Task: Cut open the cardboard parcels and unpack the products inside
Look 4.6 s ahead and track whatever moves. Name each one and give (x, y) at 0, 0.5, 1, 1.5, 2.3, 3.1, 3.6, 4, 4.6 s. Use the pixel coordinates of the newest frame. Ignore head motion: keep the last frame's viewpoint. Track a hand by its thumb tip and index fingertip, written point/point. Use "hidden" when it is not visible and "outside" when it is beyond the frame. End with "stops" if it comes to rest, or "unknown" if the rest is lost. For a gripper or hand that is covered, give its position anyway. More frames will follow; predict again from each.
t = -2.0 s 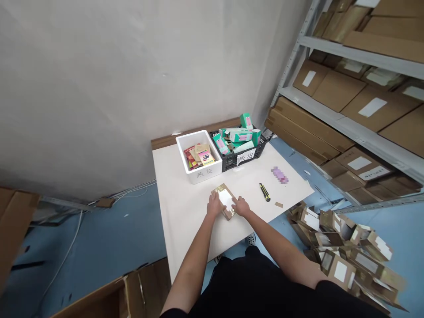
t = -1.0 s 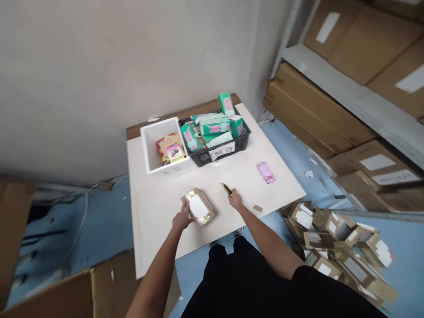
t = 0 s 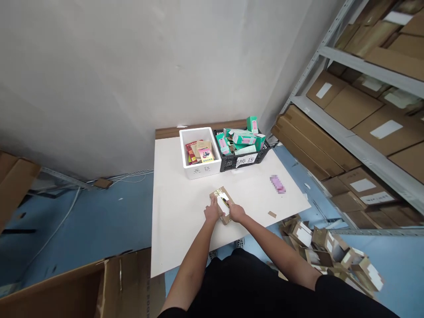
small cardboard parcel box: (223, 204) (226, 204) (222, 206) (215, 209) stops
black and yellow utility knife: (226, 203) (243, 226) (239, 202) (236, 197) (240, 209) (234, 202) (235, 210) (240, 194) (240, 210)
left hand: (224, 215)/(217, 196) (225, 213)/(219, 196) (226, 215)/(217, 202) (218, 214)/(216, 204) (221, 215)/(219, 205) (208, 215)/(206, 207) (216, 217)/(224, 203) (220, 219)/(218, 209) (220, 216)/(220, 205)
right hand: (229, 216)/(227, 203) (248, 233)/(242, 223) (233, 209)/(241, 201) (233, 198)/(235, 196) (236, 208)/(241, 214) (223, 205)/(231, 205) (229, 213)/(237, 212) (237, 194)/(238, 196) (235, 206)/(238, 214)

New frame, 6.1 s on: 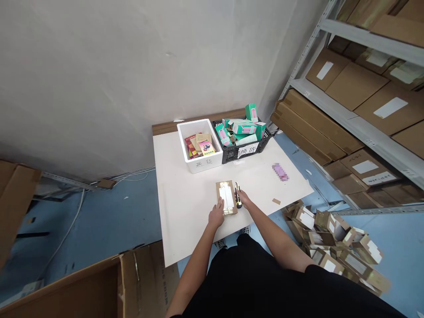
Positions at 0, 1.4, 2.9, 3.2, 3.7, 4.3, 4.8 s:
small cardboard parcel box: (227, 197) (225, 198) (226, 196) (226, 197) (227, 196) (236, 194) (234, 193)
black and yellow utility knife: (238, 195) (234, 199) (236, 197) (221, 188) (241, 208) (249, 181) (250, 183)
left hand: (220, 215)/(224, 200) (226, 203)/(214, 192) (224, 202)/(215, 188) (223, 203)/(215, 188) (223, 201)/(214, 188) (232, 206)/(227, 207) (237, 201)/(230, 194)
right hand: (236, 188)/(235, 193) (231, 193)/(231, 193) (237, 201)/(232, 194) (219, 197)/(217, 188) (244, 217)/(239, 210) (245, 182)/(247, 179) (251, 185)/(250, 186)

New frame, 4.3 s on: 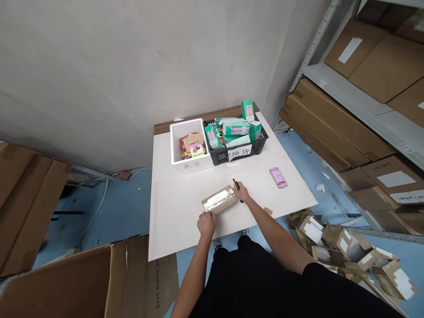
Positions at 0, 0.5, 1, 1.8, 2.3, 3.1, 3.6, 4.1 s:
small cardboard parcel box: (221, 201) (220, 199) (219, 199) (226, 202) (233, 199) stops
black and yellow utility knife: (237, 187) (237, 190) (238, 188) (239, 186) (248, 202) (249, 198) (253, 201) (258, 210)
left hand: (213, 213)/(210, 213) (222, 208)/(216, 199) (222, 207)/(217, 198) (219, 208)/(218, 202) (229, 210)/(232, 194) (232, 210)/(229, 200) (232, 211)/(229, 200) (227, 207)/(220, 195)

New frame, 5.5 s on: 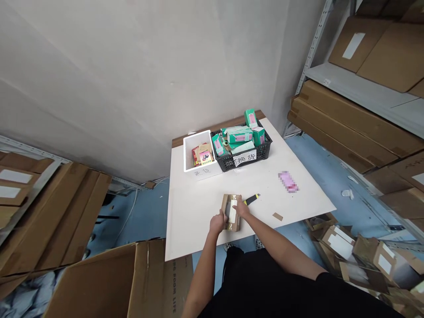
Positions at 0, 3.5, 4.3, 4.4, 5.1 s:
small cardboard parcel box: (231, 212) (222, 205) stops
left hand: (225, 216)/(221, 210) (215, 214)/(213, 205) (213, 220)/(215, 218) stops
right hand: (234, 206)/(240, 196) (224, 216)/(228, 201) (225, 207)/(225, 202) (224, 208)/(223, 201) (224, 199)/(224, 188)

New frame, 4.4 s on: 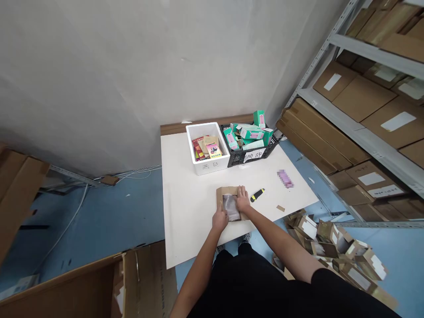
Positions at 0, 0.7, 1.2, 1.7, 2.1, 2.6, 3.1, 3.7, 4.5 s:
small cardboard parcel box: (231, 204) (232, 203) (234, 200) (234, 202) (235, 201) (228, 198) (196, 204) (192, 206) (192, 206)
translucent bubble wrap: (231, 207) (231, 207) (230, 205) (231, 208) (233, 206) (228, 198) (235, 201) (233, 207) (226, 213)
left hand: (226, 217)/(228, 216) (226, 216)/(228, 216) (227, 215)/(230, 217) (228, 214)/(230, 217) (228, 214)/(230, 216) (222, 212)/(216, 202) (189, 218)/(186, 210) (227, 218)/(230, 209) (221, 228)/(217, 218)
right hand: (236, 203)/(233, 196) (235, 193)/(233, 183) (230, 216)/(226, 200) (229, 218)/(225, 203) (228, 216)/(225, 202) (233, 203)/(227, 189) (236, 210)/(227, 200) (243, 217)/(242, 205) (225, 207)/(219, 201)

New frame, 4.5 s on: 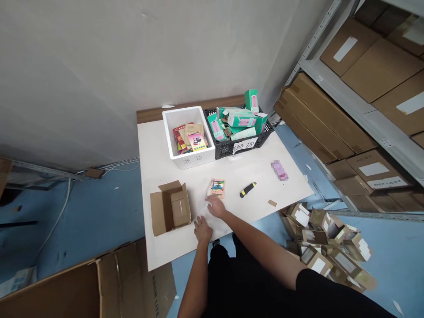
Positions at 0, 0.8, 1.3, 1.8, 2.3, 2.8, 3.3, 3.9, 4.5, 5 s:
translucent bubble wrap: (213, 210) (217, 212) (217, 212) (217, 212) (217, 212) (217, 212) (217, 212) (219, 209) (228, 202) (228, 193)
orange printed product packet: (216, 188) (223, 191) (228, 175) (235, 149) (214, 151) (206, 147) (195, 144) (199, 142) stops
left hand: (206, 228)/(203, 216) (221, 194)/(220, 193) (228, 178)/(223, 172) (246, 160)/(236, 150) (220, 159)/(208, 147) (198, 158)/(193, 149) (189, 152)/(186, 146) (219, 229)/(219, 217) (229, 210)/(227, 202) (203, 214)/(204, 207)
right hand: (210, 206)/(204, 199) (233, 207)/(225, 198) (238, 178)/(235, 171) (254, 164)/(248, 153) (237, 156)/(229, 146) (216, 153)/(217, 143) (211, 147)/(209, 139) (227, 202)/(219, 196) (237, 212)/(234, 205) (222, 196)/(218, 194)

